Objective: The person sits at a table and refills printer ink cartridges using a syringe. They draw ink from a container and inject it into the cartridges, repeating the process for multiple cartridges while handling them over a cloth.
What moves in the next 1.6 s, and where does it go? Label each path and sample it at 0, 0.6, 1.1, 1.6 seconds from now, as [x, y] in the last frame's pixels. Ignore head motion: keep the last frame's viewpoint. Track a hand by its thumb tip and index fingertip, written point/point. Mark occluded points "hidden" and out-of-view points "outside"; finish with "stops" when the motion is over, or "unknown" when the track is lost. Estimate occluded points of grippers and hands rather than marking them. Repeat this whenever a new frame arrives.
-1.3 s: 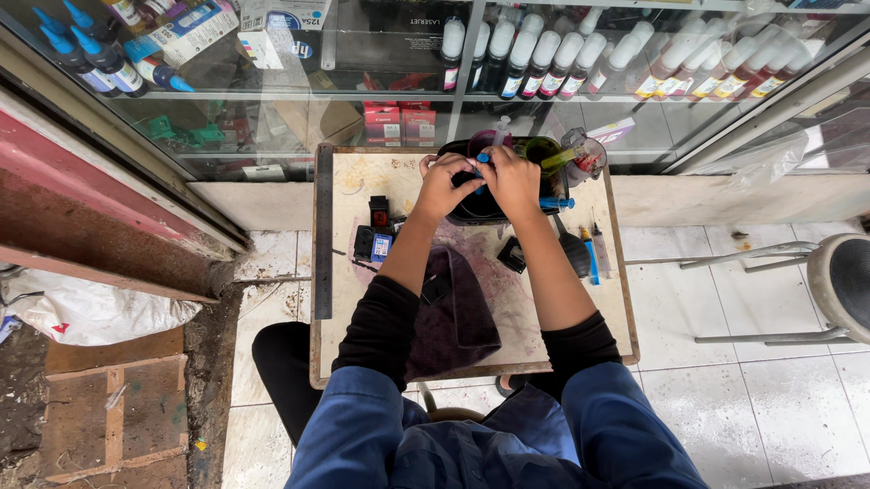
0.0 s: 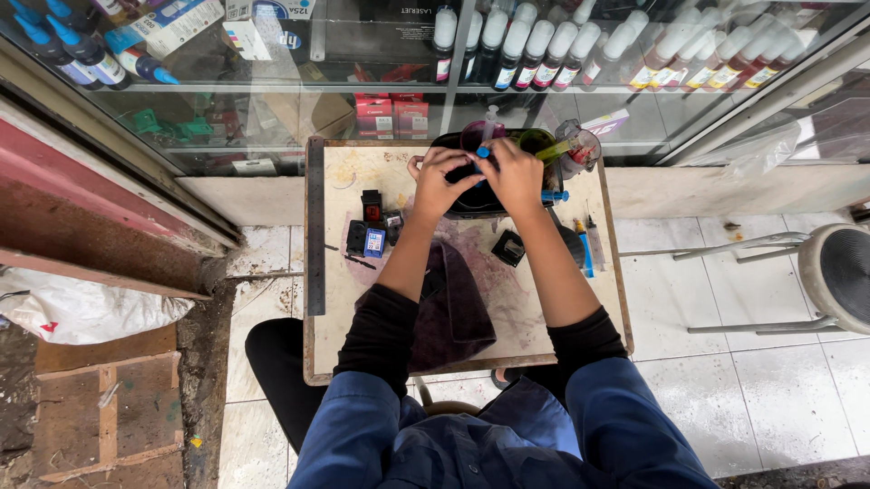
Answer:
blue ink syringe: [483, 155] [504, 167] [502, 191] [495, 200]
left hand: [482, 177]/[472, 165] [443, 296]/[425, 272] [428, 300]/[413, 277] [421, 308]/[404, 288]
right hand: [476, 159]/[484, 150] [521, 133]/[523, 139] [507, 174]/[509, 178] [496, 204]/[493, 192]

